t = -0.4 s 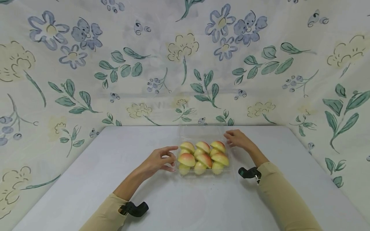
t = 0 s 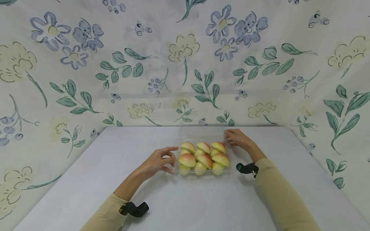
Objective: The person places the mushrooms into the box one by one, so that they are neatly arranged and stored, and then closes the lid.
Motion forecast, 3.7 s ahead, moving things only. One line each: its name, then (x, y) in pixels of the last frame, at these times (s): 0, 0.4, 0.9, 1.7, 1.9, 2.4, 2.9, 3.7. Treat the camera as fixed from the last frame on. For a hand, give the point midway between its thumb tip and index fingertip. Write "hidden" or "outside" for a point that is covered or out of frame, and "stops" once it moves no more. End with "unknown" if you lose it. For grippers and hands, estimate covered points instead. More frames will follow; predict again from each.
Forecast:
clear plastic box with hinged lid: (203, 157) (203, 156) (203, 155) (201, 149) stops
left hand: (169, 153) (168, 152) (168, 152) (165, 148) (164, 147) (162, 142) (163, 146) (164, 148)
right hand: (214, 134) (215, 129) (216, 128) (218, 127) (218, 130) (219, 141) (217, 146) (217, 148)

